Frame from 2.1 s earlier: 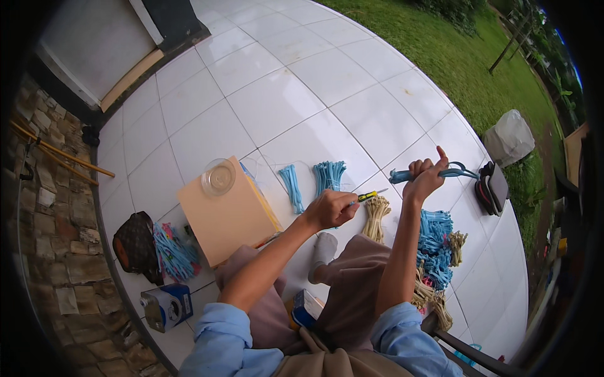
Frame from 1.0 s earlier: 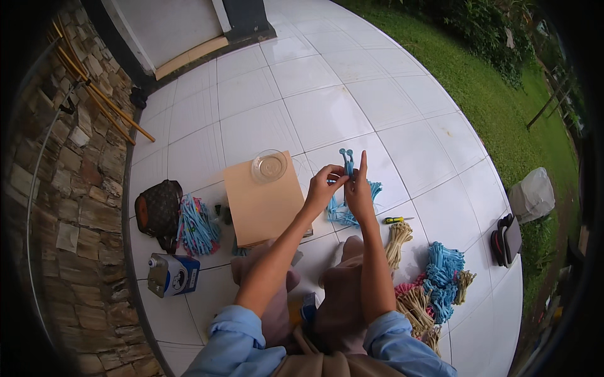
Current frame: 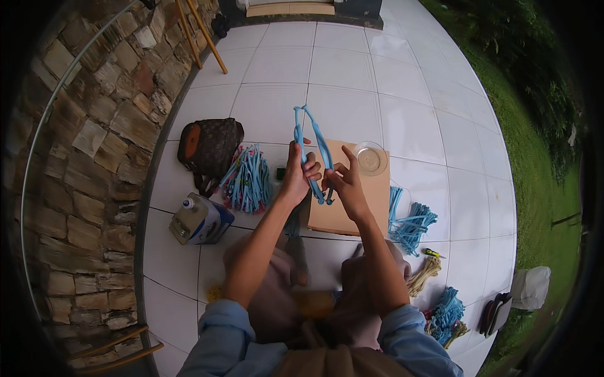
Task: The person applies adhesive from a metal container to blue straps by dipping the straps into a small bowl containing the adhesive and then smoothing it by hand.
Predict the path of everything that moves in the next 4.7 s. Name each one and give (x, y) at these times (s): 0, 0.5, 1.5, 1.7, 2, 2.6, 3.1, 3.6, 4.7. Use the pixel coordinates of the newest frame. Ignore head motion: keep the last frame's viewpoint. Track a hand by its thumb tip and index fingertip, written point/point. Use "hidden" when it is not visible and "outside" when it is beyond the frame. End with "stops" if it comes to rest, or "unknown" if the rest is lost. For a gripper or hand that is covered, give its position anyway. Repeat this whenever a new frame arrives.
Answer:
light blue sandal straps: (314, 156) (318, 145) (347, 181) (351, 191) (362, 183) (360, 171) (348, 177) (338, 202) (398, 199)
left hand: (298, 143)/(312, 145) (301, 151)/(312, 161) (335, 197)/(321, 132) (348, 203)/(345, 146) (343, 182)/(333, 176) (330, 170)/(323, 166) (342, 168)/(341, 164) (308, 141)/(318, 136) (364, 187)/(357, 184)
right hand: (331, 170)/(346, 147) (337, 157)/(343, 141) (364, 195)/(369, 170) (361, 198)/(366, 172) (372, 195)/(392, 155) (393, 179)/(413, 152) (366, 177)/(360, 161) (355, 196)/(354, 175) (407, 204)/(426, 174)

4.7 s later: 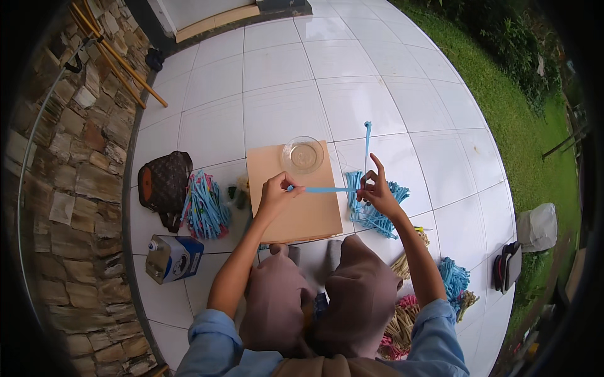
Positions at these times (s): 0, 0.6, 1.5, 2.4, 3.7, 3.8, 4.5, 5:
light blue sandal straps: (344, 189) (326, 188) (325, 186) (327, 186) (315, 185) (317, 185) stops
left hand: (303, 187)/(295, 187) (289, 194)/(294, 191) (309, 189)/(289, 190) (299, 202)/(308, 185) (304, 205)/(316, 190) (304, 203)/(316, 189) (303, 200)/(316, 188) (305, 197)/(311, 189)
right hand: (359, 192)/(371, 153) (338, 189)/(346, 154) (338, 188)/(340, 152) (340, 189)/(343, 153) (342, 188)/(325, 161) (341, 187)/(334, 161) (338, 204)/(327, 186) (344, 191)/(345, 177)

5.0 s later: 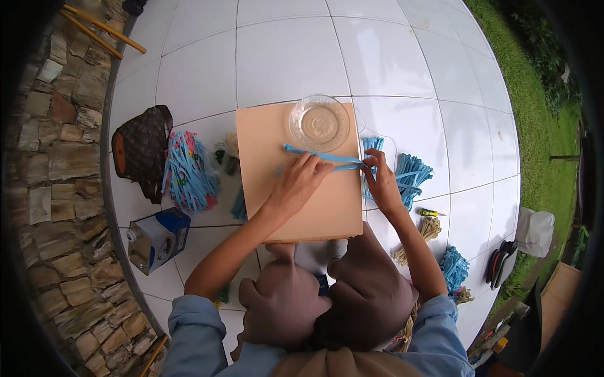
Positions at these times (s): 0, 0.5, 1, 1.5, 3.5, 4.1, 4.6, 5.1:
light blue sandal straps: (338, 162) (378, 229) (354, 350) outside (427, 190) (341, 161) stops
left hand: (316, 178)/(325, 168) (284, 218)/(277, 221) (389, 357)/(399, 372) (420, 360)/(418, 353) (306, 156)/(302, 146) (299, 180)/(317, 170) (309, 177)/(316, 164) (310, 176)/(315, 161)
right hand: (365, 171)/(370, 154) (432, 257)/(468, 211) (485, 310)/(524, 216) unknown

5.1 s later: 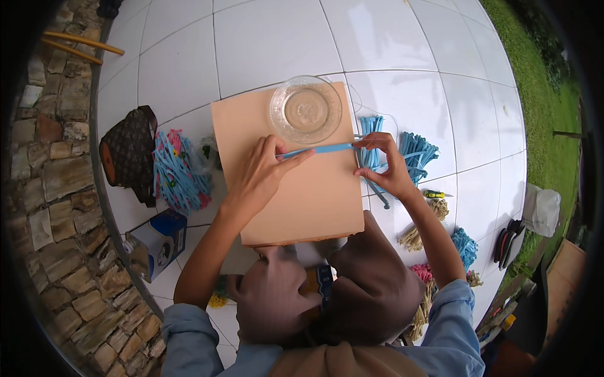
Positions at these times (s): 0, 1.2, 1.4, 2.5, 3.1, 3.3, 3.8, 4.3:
light blue sandal straps: (340, 147) (337, 148) (336, 148) (333, 154) (336, 154) (336, 153) (348, 174) outside
left hand: (303, 170)/(307, 152) (296, 167)/(314, 153) (295, 167)/(314, 154) (284, 167)/(315, 152) (291, 166)/(316, 152) (289, 165)/(316, 151) (295, 180)/(313, 175) (184, 310)/(174, 287)
right hand: (355, 172)/(365, 146) (362, 165)/(336, 145) (362, 164)/(336, 144) (353, 154)/(330, 121) (361, 158)/(338, 150) (362, 158)/(341, 148) (385, 161)/(391, 145) unknown

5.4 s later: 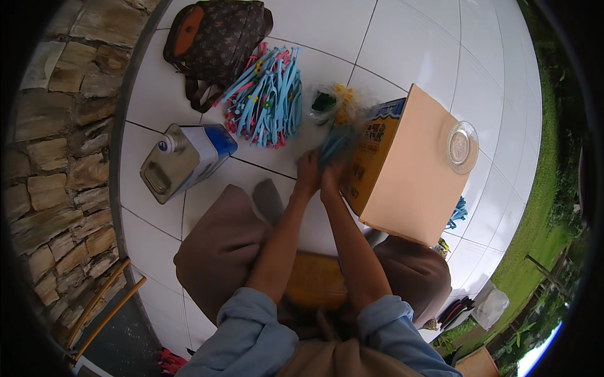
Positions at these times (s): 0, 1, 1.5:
left hand: (320, 164)/(317, 148) (463, 218)/(463, 215) (422, 210)/(425, 207)
right hand: (324, 163)/(337, 153) (473, 238)/(475, 229) (425, 230)/(436, 221)

